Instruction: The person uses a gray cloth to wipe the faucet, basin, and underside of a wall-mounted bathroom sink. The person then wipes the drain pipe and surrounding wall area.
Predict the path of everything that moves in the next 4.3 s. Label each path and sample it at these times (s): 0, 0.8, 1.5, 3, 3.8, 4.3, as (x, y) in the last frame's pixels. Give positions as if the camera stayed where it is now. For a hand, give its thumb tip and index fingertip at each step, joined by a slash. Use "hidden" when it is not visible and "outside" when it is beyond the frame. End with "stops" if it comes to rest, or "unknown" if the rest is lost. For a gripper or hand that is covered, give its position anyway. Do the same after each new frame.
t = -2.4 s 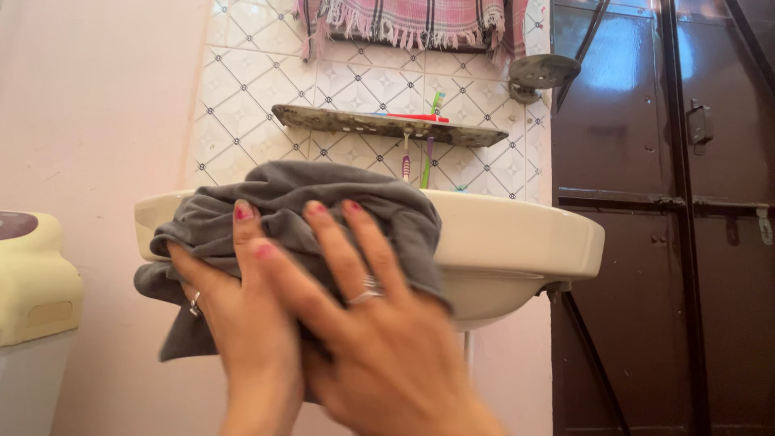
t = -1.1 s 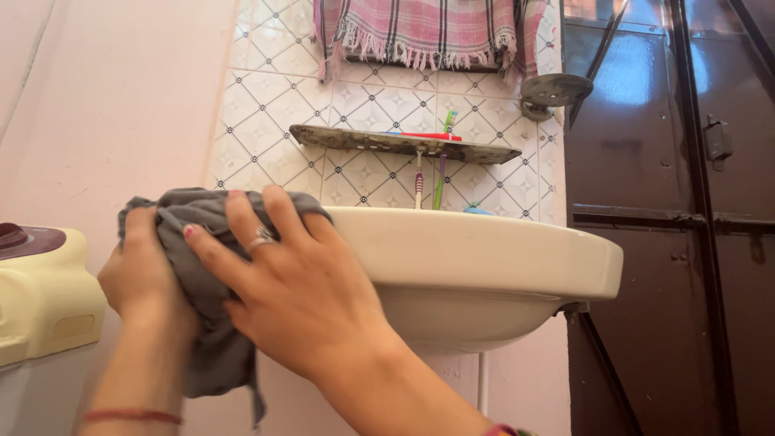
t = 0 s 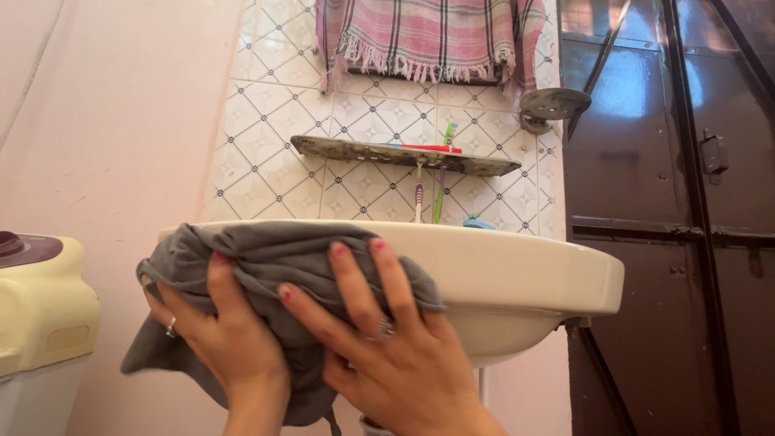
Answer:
gray cloth: (279, 297) (347, 356) (420, 379) (494, 308) (334, 351) (391, 332)
left hand: (213, 263)/(171, 259) (388, 304)/(288, 299) outside/(483, 408) (526, 356)/(583, 331) (336, 390)/(348, 339) (409, 402)/(424, 321)
right hand: (334, 339)/(290, 287) (439, 343)/(495, 285) (494, 362)/(458, 344) (582, 299)/(542, 285) (383, 391)/(441, 341) (478, 344)/(553, 336)

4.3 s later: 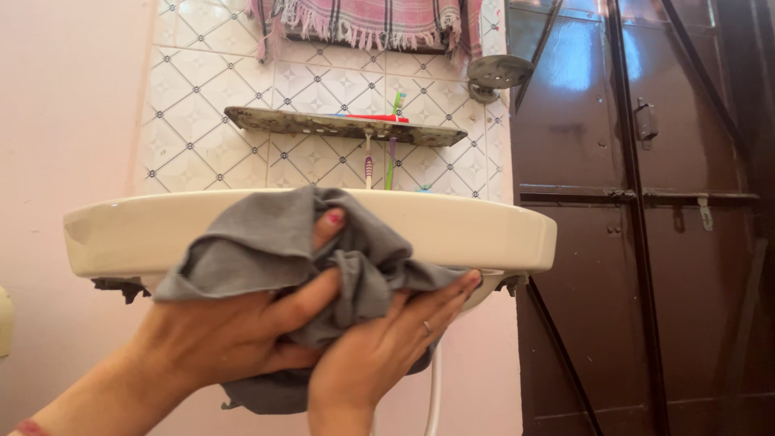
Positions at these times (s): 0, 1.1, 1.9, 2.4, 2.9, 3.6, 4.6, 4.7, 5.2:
gray cloth: (309, 279) (310, 318) (337, 346) (341, 320) (333, 351) (323, 385) (341, 360) (343, 357) (337, 353)
left hand: (329, 344)/(335, 262) (368, 349)/(268, 274) (361, 372)/(274, 333) (388, 332)/(278, 284) (373, 375)/(306, 334) (301, 386)/(363, 359) (372, 353)/(332, 345) (336, 357)/(337, 350) (371, 357)/(314, 346)
right hand: (396, 286)/(466, 274) (386, 308)/(446, 262) (385, 333)/(445, 306) (427, 286)/(493, 262) (395, 342)/(375, 344) (344, 385)/(402, 348) (367, 351)/(374, 356) (329, 371)/(376, 363) (319, 346)/(344, 347)

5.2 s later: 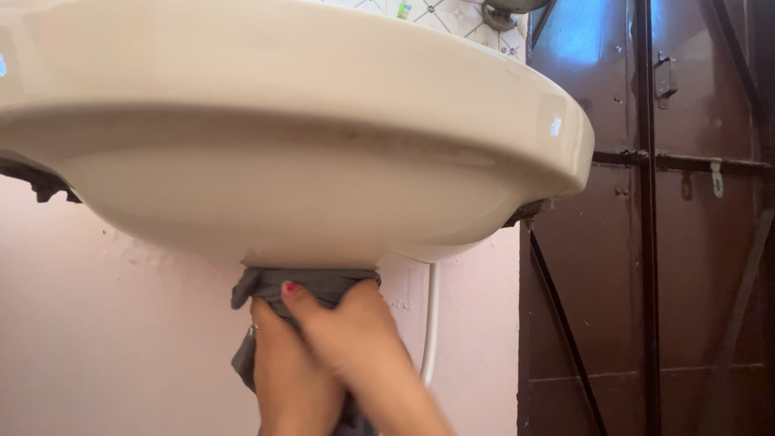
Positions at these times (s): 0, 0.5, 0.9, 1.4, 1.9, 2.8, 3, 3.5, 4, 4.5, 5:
gray cloth: (309, 300) (326, 342) (327, 380) (340, 385) (309, 375) (299, 401) (298, 423) outside outside outside outside
left hand: (351, 308)/(280, 292) (318, 351)/(278, 329) (311, 381)/(274, 361) (332, 355)/(292, 334) (315, 382)/(280, 335) (302, 419)/(281, 358) outside/(280, 393) outside outside outside outside
right hand: (285, 286)/(317, 294) (308, 345)/(344, 329) (287, 414)/(338, 345) (302, 326)/(326, 354) (300, 385)/(319, 350) (308, 379)/(314, 377) (300, 415)/(308, 405) outside outside outside outside

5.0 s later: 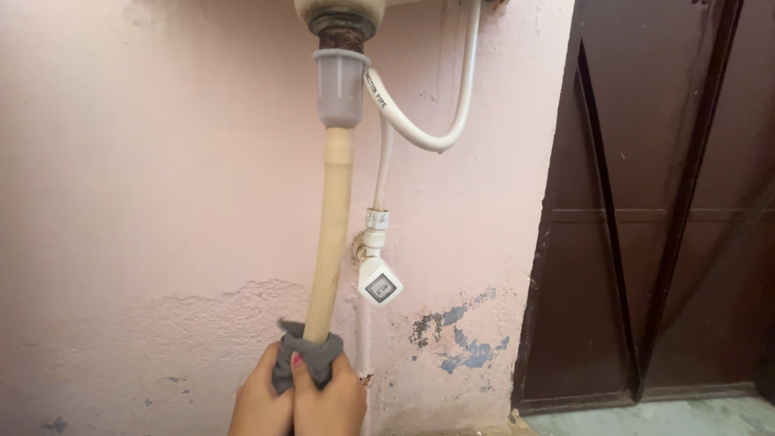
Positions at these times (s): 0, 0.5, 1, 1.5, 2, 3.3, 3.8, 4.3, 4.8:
gray cloth: (306, 358) (325, 285) (305, 382) (324, 308) (306, 392) (386, 321) (381, 321) (389, 326) (380, 350)
left hand: (311, 370)/(299, 340) (334, 294)/(321, 254) (311, 355)/(321, 327) (312, 259)/(336, 251) (297, 354)/(307, 358) (390, 317)/(357, 300) (388, 330)/(356, 306) (403, 362)/(356, 328) (403, 361)/(371, 347)
right hand: (295, 353)/(316, 341) (327, 275)/(334, 266) (311, 336)/(321, 341) (326, 282)/(326, 267) (306, 379)/(316, 369) (359, 289)/(386, 243) (380, 274)/(403, 257) (365, 289)/(379, 266) (385, 271)/(411, 288)

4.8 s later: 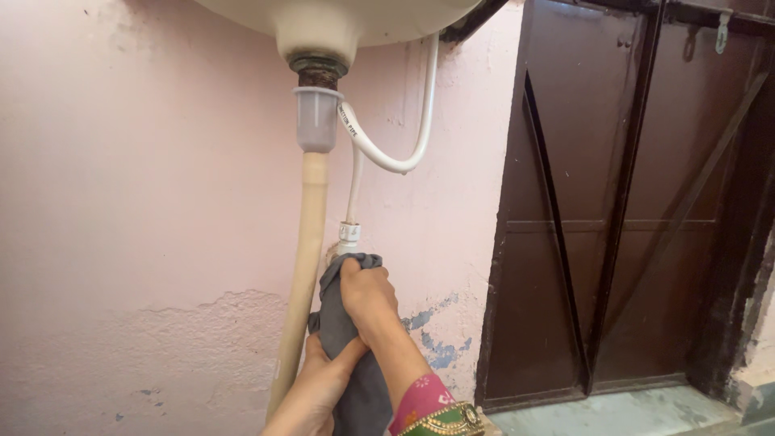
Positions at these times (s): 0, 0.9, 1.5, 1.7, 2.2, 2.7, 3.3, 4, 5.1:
gray cloth: (349, 327) (365, 329) (376, 307) (380, 260) (357, 253) (363, 270) (353, 181) (374, 205) (416, 181)
left hand: (368, 332)/(341, 327) (397, 359)/(328, 321) (404, 357)/(348, 316) (414, 306)/(341, 249) (380, 289)/(322, 242) (371, 316)/(350, 258) (325, 226)/(309, 155) (326, 214)/(329, 151) (412, 204)/(386, 138)
right hand: (352, 260)/(375, 277) (348, 267)/(353, 292) (383, 243)/(399, 257) (407, 187)/(422, 187) (352, 176)/(367, 161) (369, 229)/(377, 213) (385, 114)/(383, 128) (420, 194)/(420, 196) (439, 88)/(428, 99)

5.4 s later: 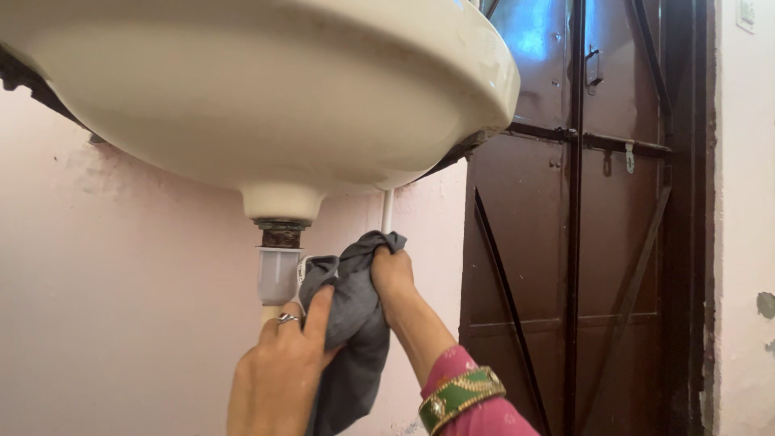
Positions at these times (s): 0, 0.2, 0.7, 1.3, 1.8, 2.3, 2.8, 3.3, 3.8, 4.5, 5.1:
gray cloth: (351, 321) (342, 328) (336, 328) (326, 328) (320, 341) (337, 318) (339, 334) (322, 344) (287, 375) (236, 364) (236, 385)
left hand: (336, 346)/(322, 282) (314, 352)/(315, 284) (281, 344)/(310, 285) (276, 327)/(304, 272) (272, 341)/(306, 280) (327, 284)/(306, 240) (317, 302)/(304, 267) (294, 332)/(286, 286) (245, 367)/(254, 341) (203, 379)/(186, 338) (239, 390)/(253, 381)
right hand: (381, 246)/(373, 256) (378, 260)/(362, 267) (371, 258)/(366, 252) (365, 283)/(346, 279) (354, 291)/(335, 287) (375, 206)/(377, 203) (388, 249)/(371, 262) (373, 279)/(353, 281) (332, 315)/(310, 318) (290, 310)/(289, 299) (261, 354)/(274, 345)

